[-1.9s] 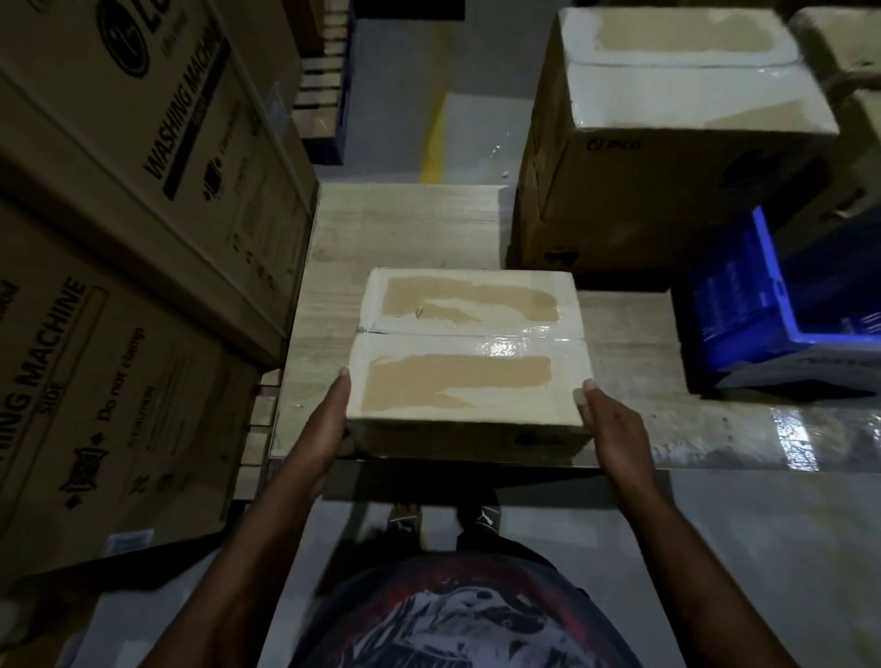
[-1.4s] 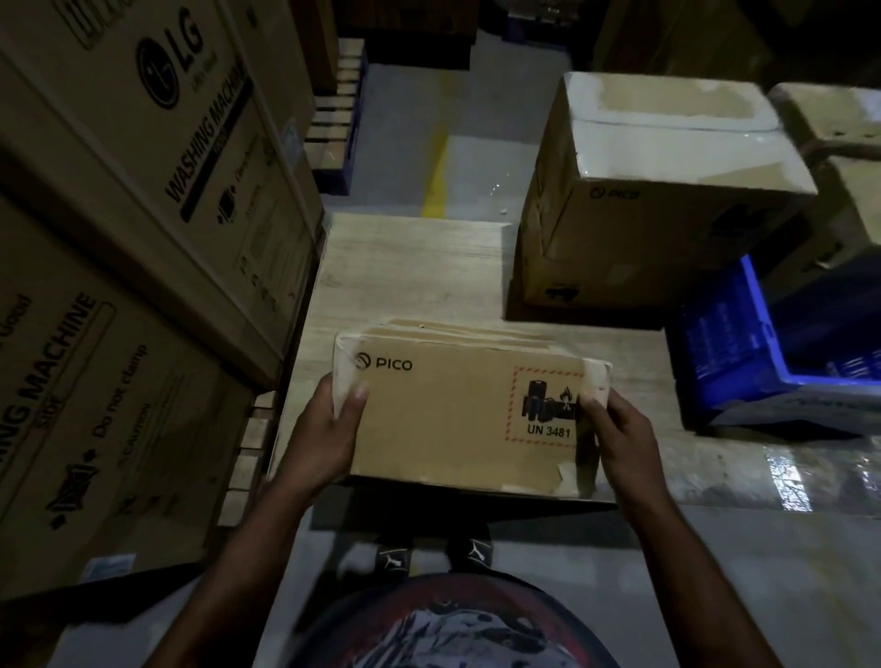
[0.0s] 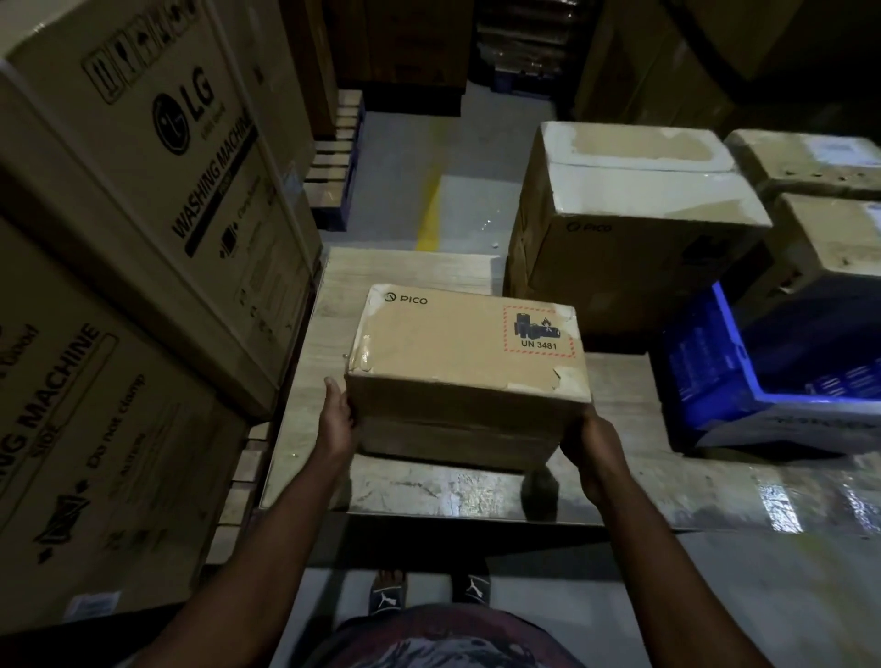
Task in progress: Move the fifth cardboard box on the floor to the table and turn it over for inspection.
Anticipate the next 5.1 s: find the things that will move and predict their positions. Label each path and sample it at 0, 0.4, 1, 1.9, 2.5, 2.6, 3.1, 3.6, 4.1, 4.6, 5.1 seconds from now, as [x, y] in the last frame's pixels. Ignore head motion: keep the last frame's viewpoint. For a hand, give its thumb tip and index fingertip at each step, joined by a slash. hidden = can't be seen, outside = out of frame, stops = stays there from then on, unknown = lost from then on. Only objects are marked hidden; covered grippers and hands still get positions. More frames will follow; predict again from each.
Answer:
small taped PICO cardboard box: [468, 375] [469, 420] [459, 419] [460, 417] [460, 421] [459, 421] [459, 408] [457, 416] [474, 376] [441, 372] [469, 382]
left hand: [333, 379]/[364, 377] [363, 411]/[370, 405] [375, 408]/[368, 399] [364, 444]/[364, 439] [350, 410]/[355, 392] [357, 409]/[357, 389] [360, 389]/[367, 375] [327, 430]/[360, 428] [358, 416]/[373, 418] [453, 343]/[399, 291] [396, 369]/[383, 321]
right hand: [572, 406]/[554, 413] [577, 417]/[564, 426] [543, 419]/[553, 397] [557, 456]/[548, 452] [569, 421]/[573, 394] [565, 419]/[566, 394] [562, 397]/[563, 377] [571, 431]/[549, 424] [584, 355]/[579, 322] [497, 374]/[511, 335] [545, 371]/[555, 358]

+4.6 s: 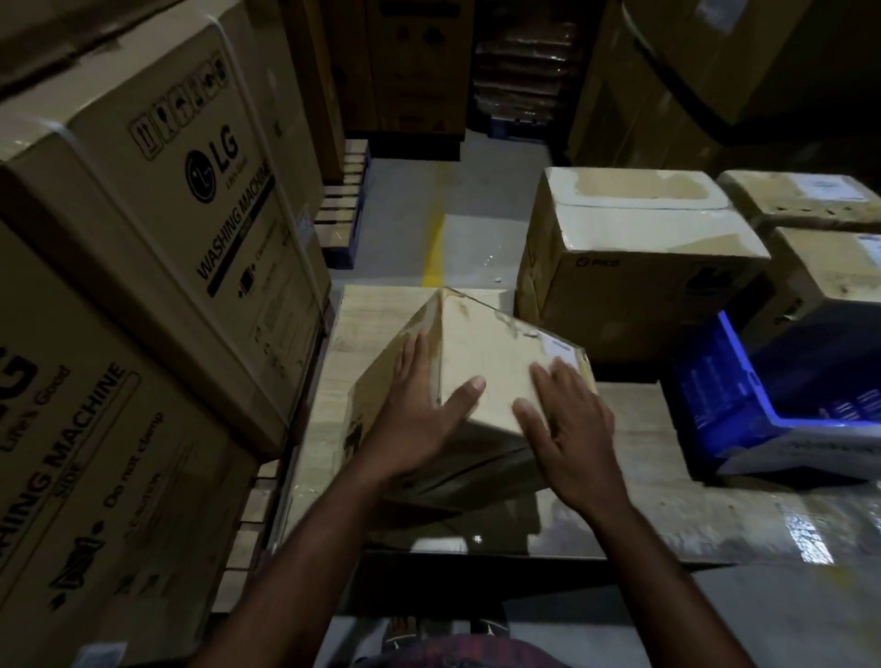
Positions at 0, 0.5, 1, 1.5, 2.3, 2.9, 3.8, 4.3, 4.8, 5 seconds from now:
small taped PICO cardboard box: [468, 402] [494, 411] [480, 415] [493, 413] [473, 409] [480, 426] [514, 401] [481, 402] [480, 408] [483, 411]
left hand: [481, 374]/[425, 325] [426, 400]/[410, 354] [406, 409]/[382, 367] [412, 425]/[396, 385] [444, 370]/[428, 313] [400, 405]/[390, 385] [405, 409]/[402, 410] [479, 362]/[440, 303] [409, 372]/[391, 335] [414, 386]/[393, 348]
right hand: [523, 404]/[532, 365] [567, 400]/[574, 387] [565, 411]/[566, 381] [567, 397]/[585, 344] [570, 425]/[590, 425] [563, 424]/[590, 390] [586, 360]/[587, 325] [556, 398]/[585, 356] [557, 390]/[558, 374] [559, 395]/[562, 375]

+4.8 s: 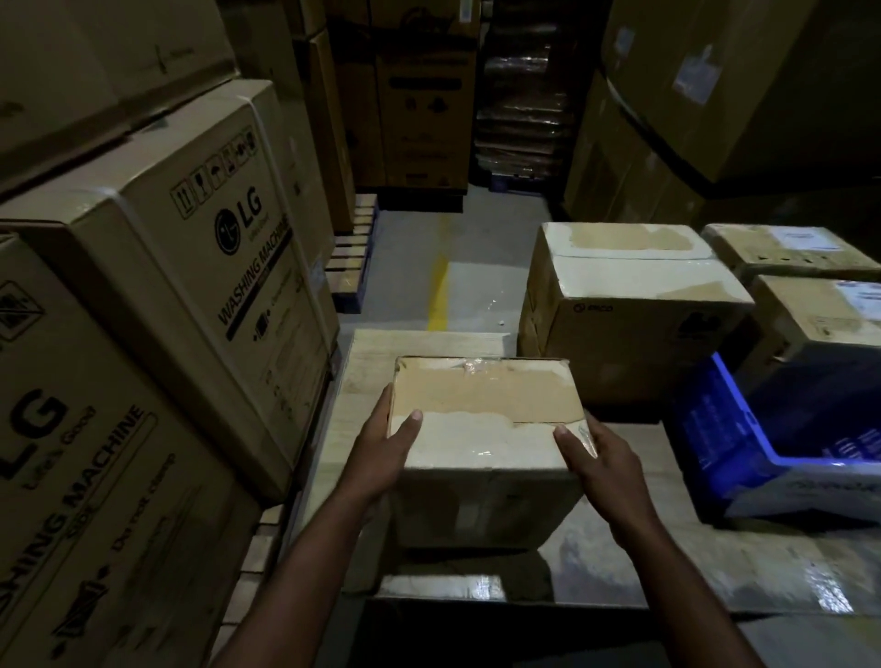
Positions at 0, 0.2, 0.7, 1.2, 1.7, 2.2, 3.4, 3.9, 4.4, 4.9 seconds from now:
small taped PICO cardboard box: [486, 445] [489, 449] [485, 436] [440, 434] [410, 460] [395, 471] [463, 503] stops
left hand: [419, 411]/[402, 376] [424, 424]/[403, 388] [412, 425]/[391, 394] [441, 485]/[391, 380] [346, 501]/[317, 457] [325, 532]/[311, 502] [393, 475]/[367, 445] [435, 530]/[422, 471] [443, 551]/[437, 500] [429, 517]/[413, 466]
right hand: [558, 427]/[559, 412] [561, 432]/[563, 413] [550, 420]/[575, 377] [460, 461]/[464, 402] [489, 483]/[497, 460] [490, 503]/[489, 481] [530, 496]/[568, 468] [503, 522]/[514, 484] [477, 551]/[483, 507] [491, 516]/[508, 474]

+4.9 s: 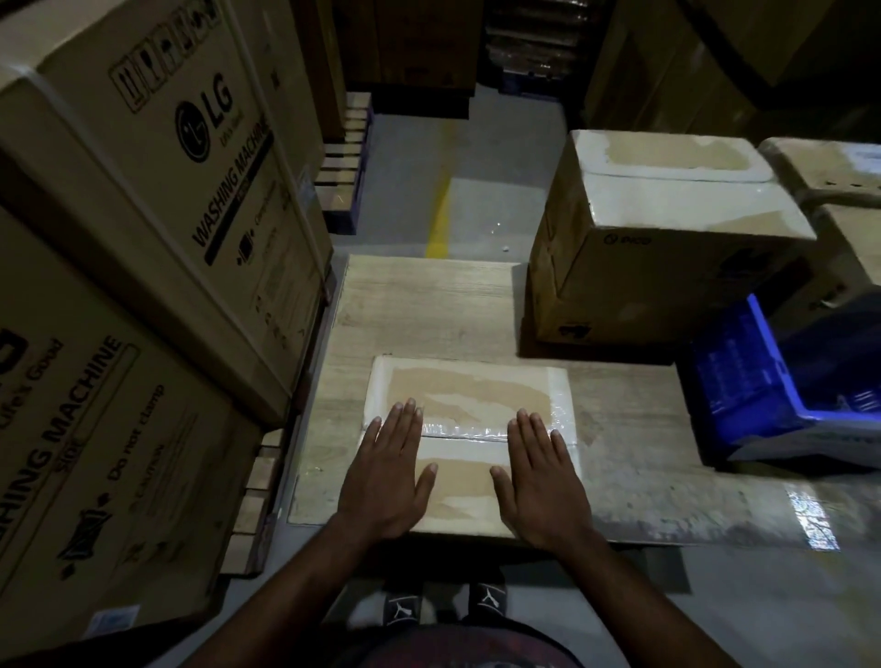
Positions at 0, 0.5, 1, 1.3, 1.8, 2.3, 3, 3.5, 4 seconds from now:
small taped PICO cardboard box: [471, 446] [472, 448] [467, 448] [468, 455] [486, 417] [500, 415] [500, 414] [498, 412] [492, 412]
left hand: [432, 463]/[415, 411] [434, 400]/[417, 356] [390, 385]/[354, 374] [373, 376]/[367, 385] [360, 336]/[366, 342] [392, 426]/[380, 396] [447, 395]/[431, 349] [483, 396]/[479, 348] [489, 383]/[492, 343]
right hand: [497, 465]/[515, 420] [506, 404]/[529, 366] [559, 392]/[600, 392] [564, 382]/[555, 415] [616, 368]/[596, 365] [619, 444]/[617, 398] [478, 407]/[489, 361] [535, 397]/[533, 355] [547, 377]/[553, 339]

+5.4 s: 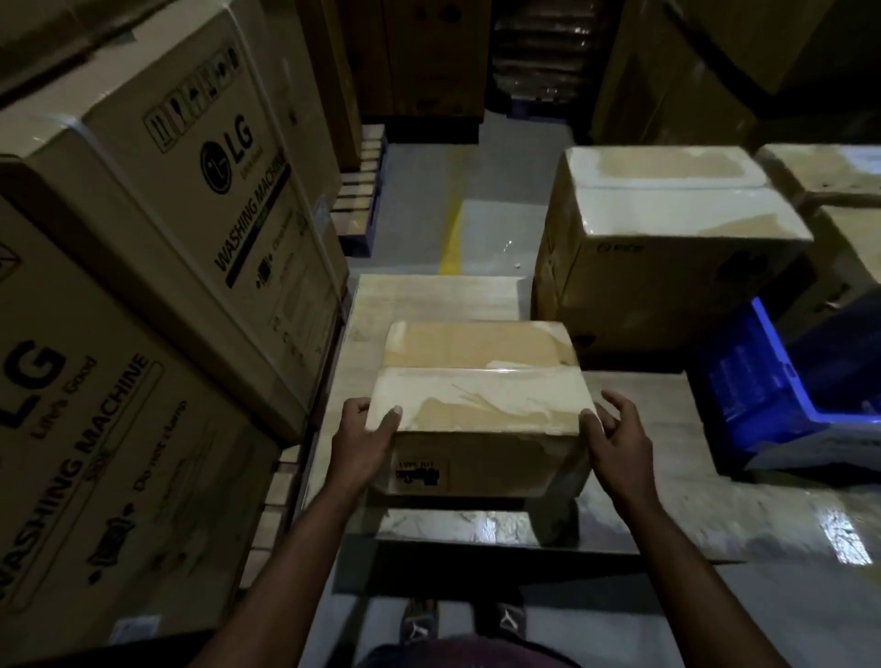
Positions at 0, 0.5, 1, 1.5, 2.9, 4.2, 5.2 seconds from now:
small taped PICO cardboard box: [480, 408] [477, 420] [480, 419] [479, 420] [480, 424] stops
left hand: [401, 408]/[380, 406] [420, 460]/[402, 406] [444, 455]/[438, 414] [473, 450]/[470, 407] [396, 356]/[377, 374] [422, 404]/[413, 359] [477, 399]/[471, 358]
right hand: [584, 412]/[599, 393] [534, 465]/[556, 419] [458, 455]/[461, 423] [512, 444]/[524, 407] [575, 361]/[559, 380] [447, 403]/[451, 359] [518, 403]/[519, 364]

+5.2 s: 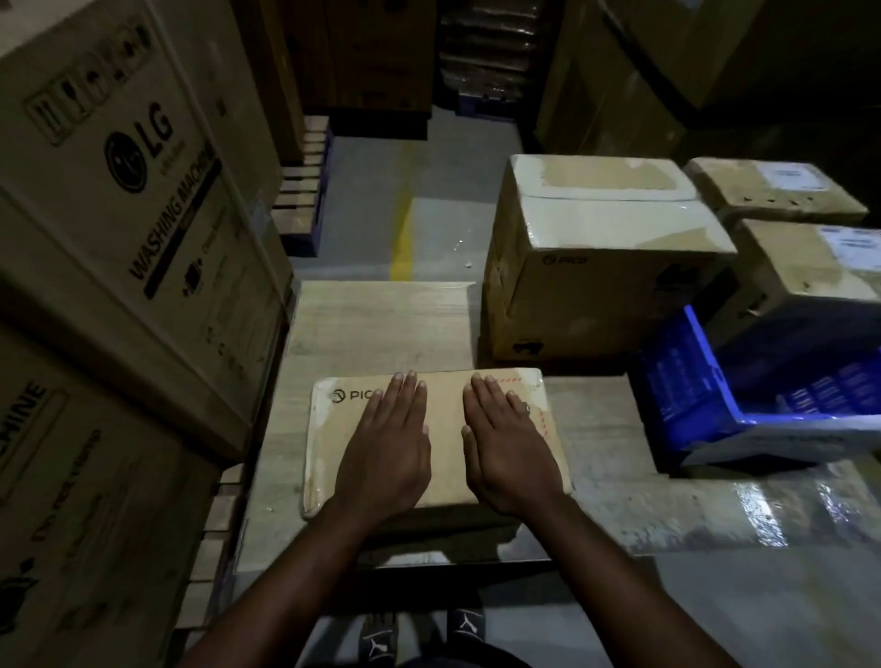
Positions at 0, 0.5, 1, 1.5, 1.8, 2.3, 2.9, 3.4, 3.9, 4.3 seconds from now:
small taped PICO cardboard box: [434, 452] [433, 449] [443, 452] [466, 424] [444, 440] [369, 447] [377, 443] [378, 444] [380, 443] [368, 448]
left hand: [424, 424]/[418, 379] [465, 433]/[457, 383] [357, 452]/[334, 415] [354, 447]/[339, 414] [352, 434]/[340, 411] [303, 435]/[312, 375] [368, 427]/[366, 364] [389, 418]/[380, 365] [409, 424]/[401, 379] [331, 419]/[308, 374]
right hand: [467, 426]/[467, 383] [511, 419]/[512, 377] [552, 424]/[534, 411] [525, 384]/[530, 334] [394, 404]/[406, 353] [329, 434]/[352, 382] [396, 421]/[412, 383] [431, 404]/[436, 365] [449, 405]/[461, 361] [463, 398]/[464, 373]

